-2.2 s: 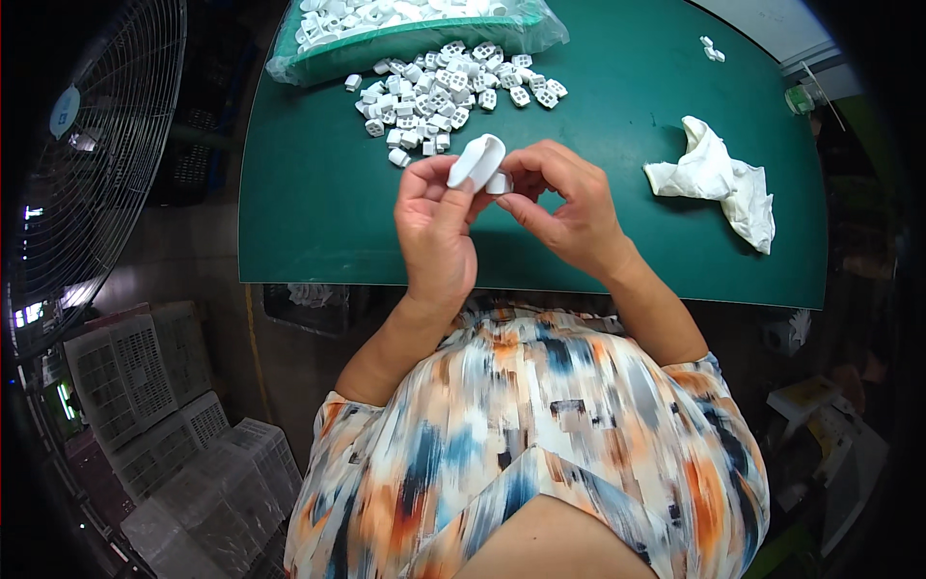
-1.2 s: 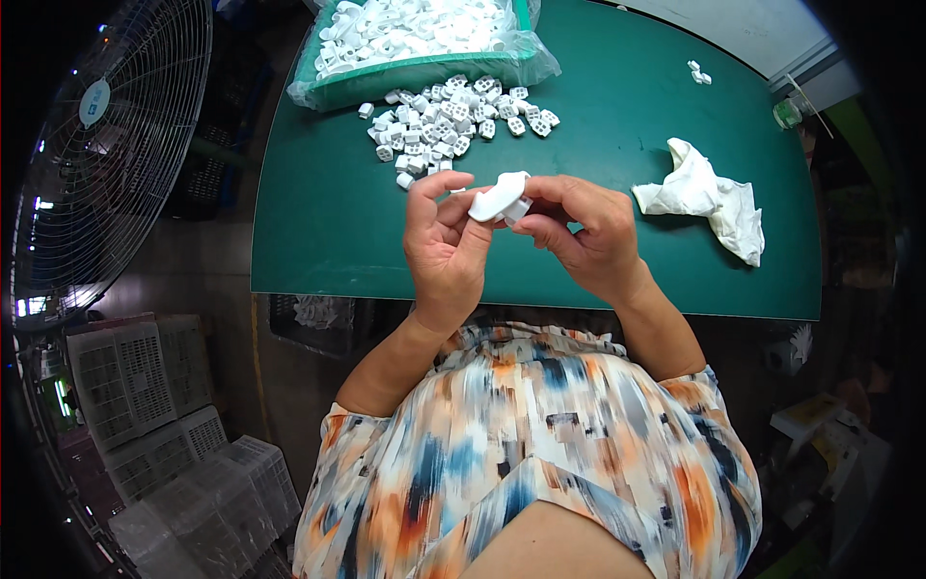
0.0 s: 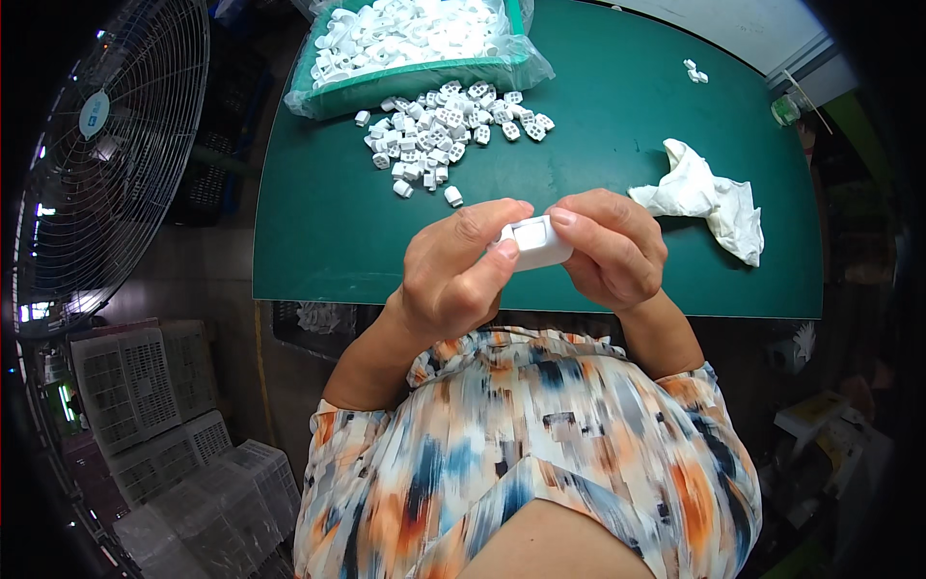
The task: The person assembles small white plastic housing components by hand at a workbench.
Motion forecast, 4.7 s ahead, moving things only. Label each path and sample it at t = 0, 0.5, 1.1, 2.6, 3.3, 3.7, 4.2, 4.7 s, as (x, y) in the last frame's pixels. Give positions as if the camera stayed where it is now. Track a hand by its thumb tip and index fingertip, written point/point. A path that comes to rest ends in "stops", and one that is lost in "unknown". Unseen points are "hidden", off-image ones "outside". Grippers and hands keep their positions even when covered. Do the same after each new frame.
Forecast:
white curved plastic housing: (535, 248) (530, 254) (531, 252) (503, 173) (478, 244) (284, 322) hidden hidden
small white plastic insert block: (531, 236) (530, 241) (526, 241) (502, 160) hidden hidden hidden hidden
left hand: (527, 244)/(511, 243) (508, 247)/(505, 262) (508, 242)/(502, 257) (474, 183)/(483, 170) (455, 250)/(447, 249) (284, 329)/(274, 330) (284, 164)/(280, 151) (387, 51)/(380, 40)
right hand: (538, 236)/(550, 207) (551, 241)/(552, 221) (551, 244)/(555, 220) (531, 181)/(530, 178) (501, 233)/(488, 223) (501, 242)/(495, 235) (501, 256)/(500, 249) (550, 246)/(552, 238)

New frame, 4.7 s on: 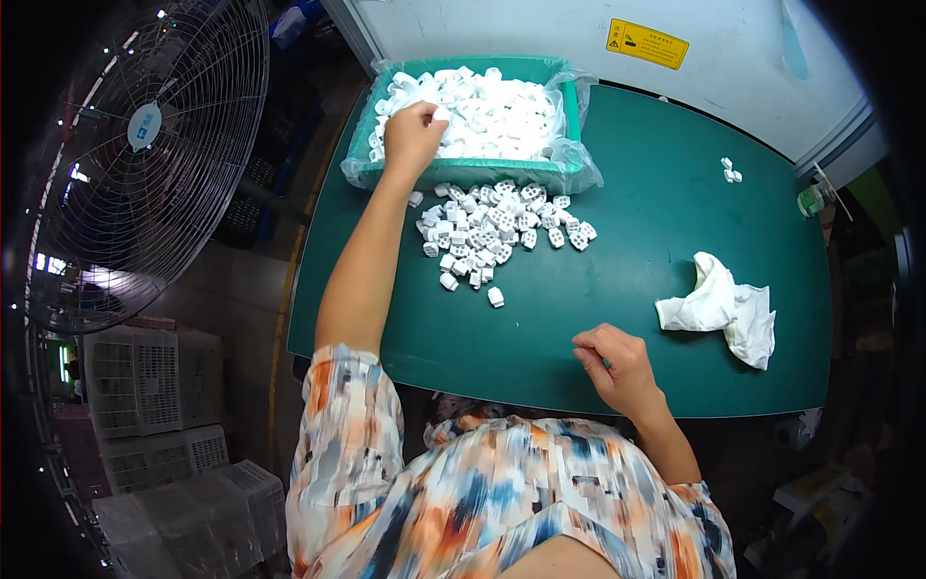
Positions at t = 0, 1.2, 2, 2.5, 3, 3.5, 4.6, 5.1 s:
white curved plastic housing: (440, 114) (525, 337) (480, 317) (513, 320) (534, 327) (538, 323) (560, 347) (563, 377)
small white plastic insert block: (556, 237) (556, 237) (570, 265) (581, 310) (546, 344) (556, 333) hidden (557, 365)
left hand: (448, 128)/(441, 114) (526, 349)/(524, 320) (474, 325)/(474, 305) (495, 326)/(502, 307) (524, 333)/(526, 314) (525, 329)/(530, 311) (559, 375)/(549, 343) (550, 373)/(542, 379)
right hand: (579, 351)/(582, 345) (547, 332)/(545, 327) (584, 266)/(562, 277) (593, 313)/(568, 310) (560, 333)/(547, 346) (561, 341)/(559, 320) (556, 355)/(567, 344) (567, 369)/(589, 356)

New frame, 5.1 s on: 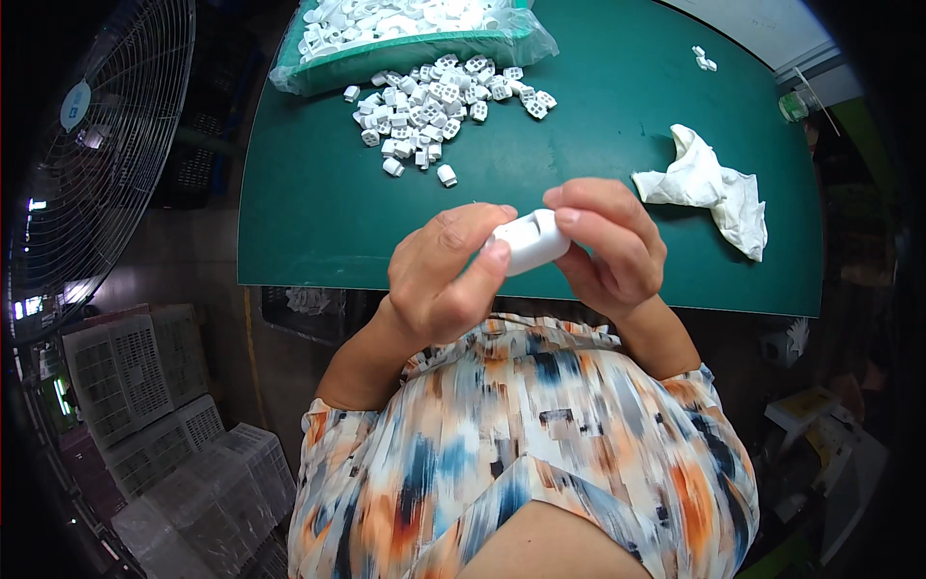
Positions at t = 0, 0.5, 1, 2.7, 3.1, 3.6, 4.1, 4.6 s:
white curved plastic housing: (530, 245) (529, 292) (529, 281) (503, 178) (506, 192) (374, 271) hidden hidden
small white plastic insert block: (521, 232) (523, 276) (523, 266) hidden (499, 170) hidden hidden hidden
left hand: (514, 245)/(501, 243) (488, 289)/(495, 263) (505, 270)/(491, 281) (491, 177)/(481, 173) (477, 185)/(482, 187) (362, 279)/(352, 270) (223, 275)/(200, 275) (347, 6)/outside
right hand: (534, 237)/(559, 210) (550, 280)/(574, 272) (546, 269)/(569, 268) (535, 172)/(534, 166) (533, 189)/(527, 178) (513, 232)/(500, 209) (522, 230)/(518, 220) (543, 221)/(546, 212)

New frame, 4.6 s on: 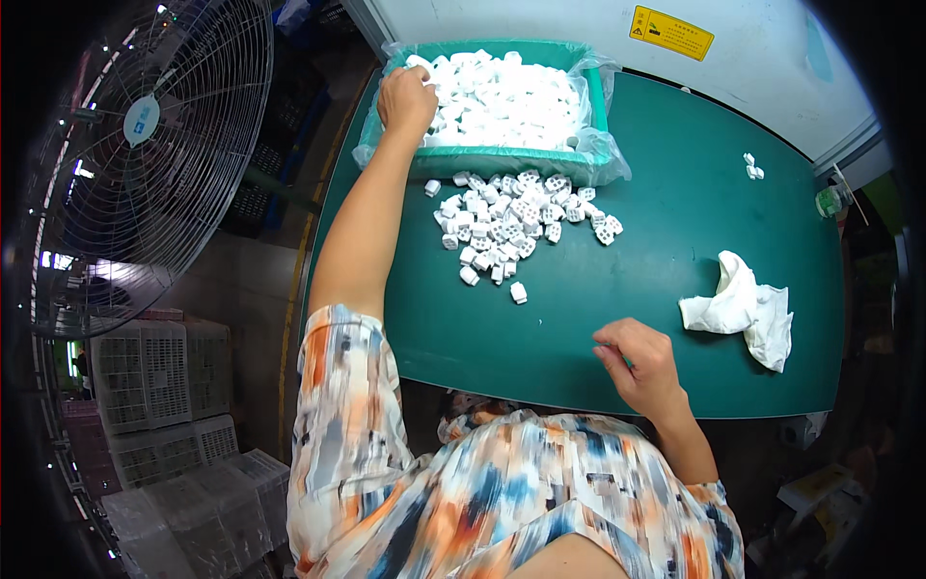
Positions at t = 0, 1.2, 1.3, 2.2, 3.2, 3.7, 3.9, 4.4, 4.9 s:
white curved plastic housing: hidden (551, 333) (544, 345) (512, 337) (558, 386) (549, 346) (568, 347) (586, 363) (581, 394)
small white plastic insert block: (603, 233) (603, 233) (603, 233) (601, 321) (588, 376) (593, 381) (579, 376) (580, 382) (581, 389)
left hand: (432, 86)/(428, 76) (529, 339)/(555, 340) (520, 355)/(545, 352) (494, 339)/(501, 335) (544, 390)/(534, 369) (533, 349)/(524, 340) (550, 351)/(548, 343) (567, 364)/(567, 365) (563, 385)/(573, 390)
right hand: (600, 348)/(604, 342) (560, 337)/(558, 331) (563, 348)/(561, 343) (612, 321)/(621, 321) (584, 382)/(596, 393) (590, 381)/(593, 389) (586, 374)/(585, 375) (588, 363)/(606, 353) (585, 386)/(594, 386)

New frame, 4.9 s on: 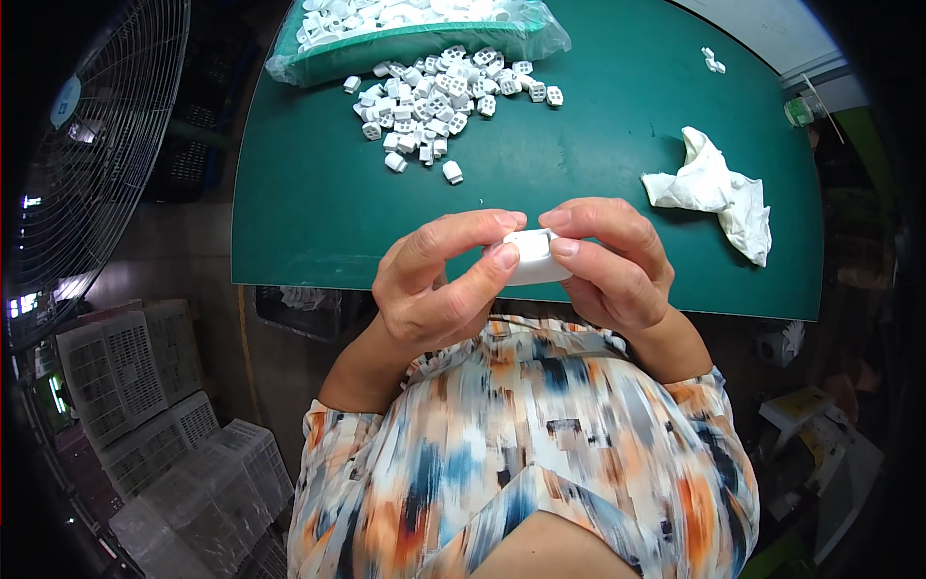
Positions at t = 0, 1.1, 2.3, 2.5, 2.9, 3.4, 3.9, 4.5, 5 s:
white curved plastic housing: (532, 261) (510, 200) (361, 267) (277, 298) hidden hidden hidden hidden hidden
small white plastic insert block: (530, 246) (508, 186) hidden hidden hidden hidden hidden hidden hidden
white curved plastic housing: hidden hidden hidden hidden hidden hidden (409, 37) (444, 159) (503, 204)
left hand: (509, 255)/(519, 250) (490, 199)/(482, 205) (345, 280)/(340, 275) (277, 307)/(270, 303) (218, 255)/(201, 250) (433, 12)/(454, 5) (394, 43)/(380, 32) (426, 172)/(408, 161) (480, 195)/(495, 173)
right hand: (538, 253)/(546, 243) (532, 199)/(537, 205) (456, 249)/(441, 229) (493, 228)/(481, 212) (509, 253)/(505, 243) (549, 234)/(550, 224) (558, 228)/(559, 217) (509, 214)/(505, 189) (518, 214)/(487, 181)

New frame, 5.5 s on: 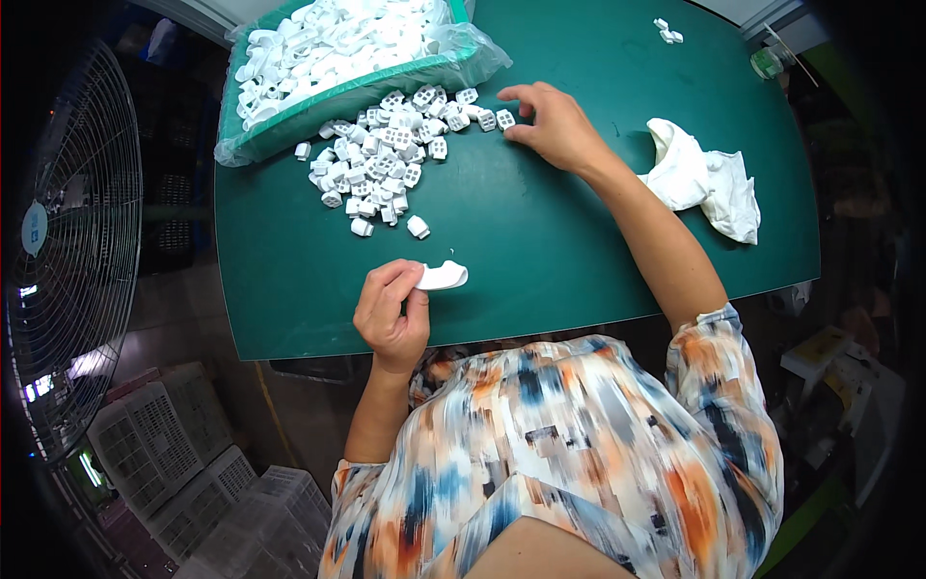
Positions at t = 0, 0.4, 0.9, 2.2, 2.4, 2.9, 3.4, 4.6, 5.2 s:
white curved plastic housing: (441, 275) (418, 263) (442, 229) (506, 313) (505, 324) (486, 284) (485, 278) (447, 290) hidden
small white plastic insert block: (505, 120) (544, 161) (512, 260) (500, 303) (497, 316) (476, 262) (472, 263) hidden hidden
left hand: (417, 276)/(419, 268) (395, 266)/(391, 254) (414, 240)/(408, 228) (485, 304)/(482, 313) (475, 310)/(481, 329) (474, 271)/(459, 274) (454, 275)/(456, 290) (432, 294)/(421, 298) (246, 347)/(230, 353)
right hand: (514, 126)/(507, 99) (538, 187)/(537, 135) (512, 277)/(523, 237) (523, 293)/(528, 286) (523, 303)/(524, 299) (511, 254)/(505, 243) (506, 260)/(498, 261) (467, 283)/(447, 272) (490, 303)/(483, 296)

